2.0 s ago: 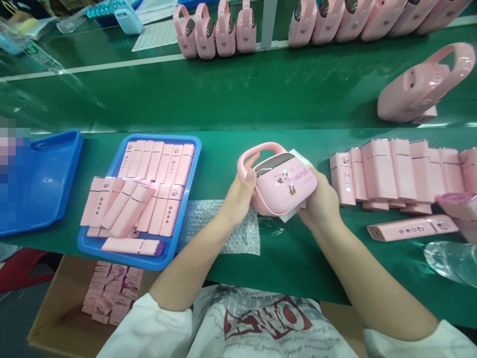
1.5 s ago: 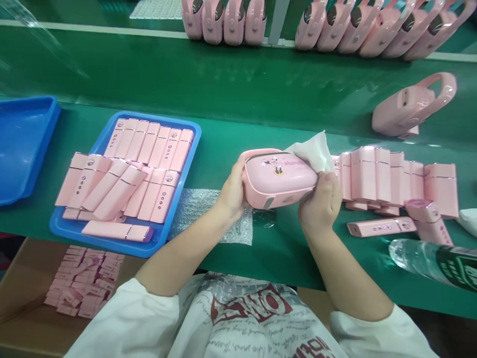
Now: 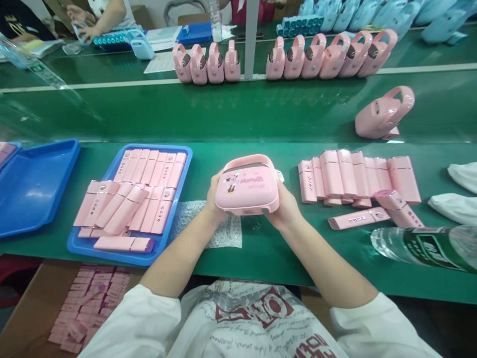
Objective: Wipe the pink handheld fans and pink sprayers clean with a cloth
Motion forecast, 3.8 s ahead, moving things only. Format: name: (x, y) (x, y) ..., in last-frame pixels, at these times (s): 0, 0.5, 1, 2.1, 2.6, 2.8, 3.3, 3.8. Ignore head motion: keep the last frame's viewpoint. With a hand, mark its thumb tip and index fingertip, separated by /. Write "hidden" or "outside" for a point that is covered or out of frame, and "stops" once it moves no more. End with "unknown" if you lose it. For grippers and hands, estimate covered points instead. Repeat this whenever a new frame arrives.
pink speaker-shaped device with handle: (248, 187) (233, 160) (239, 108) (255, 114) stops
white cloth: (279, 177) (256, 186) (246, 184) (247, 177) (249, 188) (249, 188) (261, 184) (268, 172)
pink stick-shaped device: hidden hidden hidden (290, 125) (269, 135) stops
pink stick-shaped device: hidden hidden hidden hidden hidden hidden (175, 194) (249, 195)
right hand: (271, 167)/(247, 170) (249, 195)/(256, 201) (239, 196)/(244, 196) (241, 188)/(245, 193) (242, 194)/(251, 200) (242, 195)/(252, 200) (260, 173)/(260, 185) (275, 168)/(262, 173)

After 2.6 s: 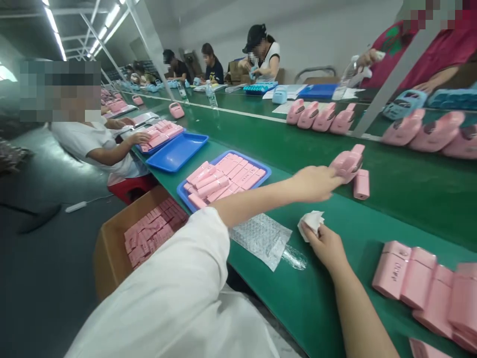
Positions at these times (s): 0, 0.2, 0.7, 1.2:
white cloth: (310, 224) (310, 224) (327, 228) (343, 220)
pink stick-shaped device: hidden hidden (253, 190) (308, 229)
left hand: (324, 192)/(334, 185) (241, 184)/(243, 180) (255, 194)/(254, 187) (304, 214)/(320, 230)
right hand: (302, 224)/(306, 236) (300, 225)/(307, 237) (331, 217)/(323, 229) (353, 219)/(333, 218)

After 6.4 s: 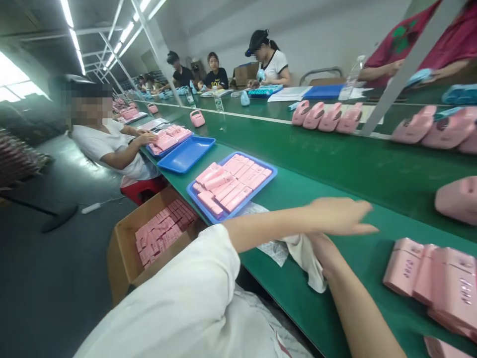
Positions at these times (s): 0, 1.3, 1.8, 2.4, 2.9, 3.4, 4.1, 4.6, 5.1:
white cloth: hidden (343, 208) (341, 209) (333, 210) (339, 206) (343, 228) (351, 226) (345, 211) (348, 222)
pink stick-shaped device: hidden (335, 231) (337, 222) (309, 213) (314, 207) (319, 203) (317, 206) (307, 220) (317, 208)
left hand: (372, 228)/(365, 211) (334, 224)/(325, 246) (328, 215)/(323, 239) (292, 188)/(316, 207) (293, 186)/(317, 207) (320, 207)/(318, 212) (311, 202)/(326, 209) (297, 190)/(327, 222) (313, 199)/(323, 218)

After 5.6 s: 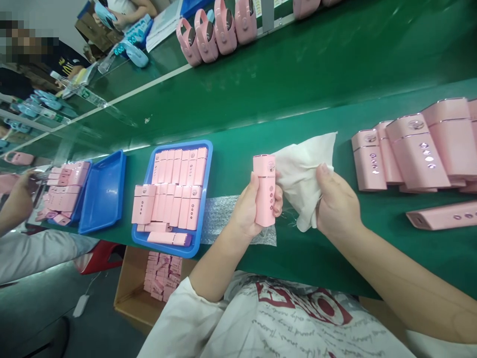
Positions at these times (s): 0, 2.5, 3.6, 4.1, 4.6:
white cloth: (304, 175) hidden (288, 180) (317, 149) (313, 160)
pink stick-shaped device: (265, 190) (390, 160) stops
pink stick-shaped device: hidden hidden (231, 177) (295, 175) (306, 191)
left hand: (251, 166)/(281, 175) (291, 168)/(280, 147) (233, 190)/(218, 185) (294, 184)/(287, 177) (320, 190)/(306, 192)

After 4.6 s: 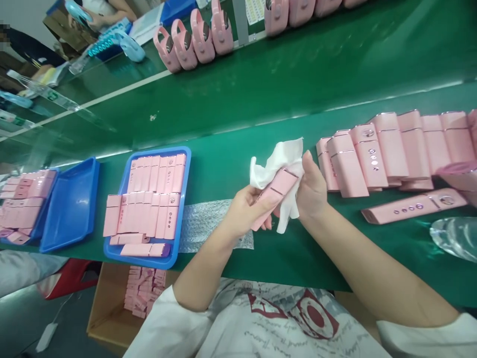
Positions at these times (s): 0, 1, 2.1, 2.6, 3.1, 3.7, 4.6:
white cloth: (279, 167) (285, 167) (281, 183) (282, 179) (296, 178) (297, 172) (292, 171)
pink stick-shaped device: (274, 196) (291, 191) (282, 190) (282, 192) (274, 195) (268, 188) (230, 167)
left hand: (282, 196)/(275, 197) (293, 208)/(289, 190) (264, 182)/(282, 199) (274, 193)/(273, 209) (241, 175)/(290, 202) (262, 188)/(274, 196) (232, 170)/(225, 165)
right hand: (299, 149)/(264, 171) (315, 143)/(292, 156) (310, 139)/(281, 159) (295, 162)/(280, 165) (309, 140)/(293, 159) (308, 140)/(296, 154) (301, 148)/(295, 141)

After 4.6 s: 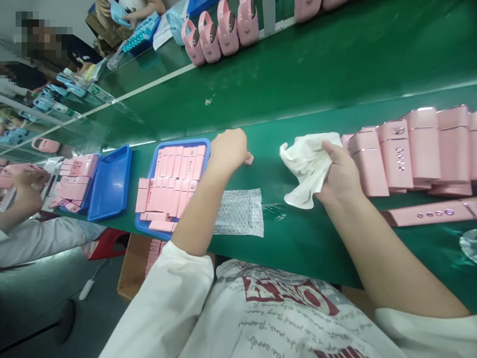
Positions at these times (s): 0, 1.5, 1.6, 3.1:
white cloth: (309, 165) (286, 143) (264, 156) (303, 160)
pink stick-shaped device: (247, 158) (271, 155) (262, 151) (278, 166)
left hand: (249, 161)/(242, 156) (234, 150)/(280, 153) (228, 150)/(274, 150) (276, 161)/(292, 165)
right hand: (320, 142)/(315, 135) (273, 178)/(260, 153) (266, 188)/(250, 168) (312, 147)/(292, 149)

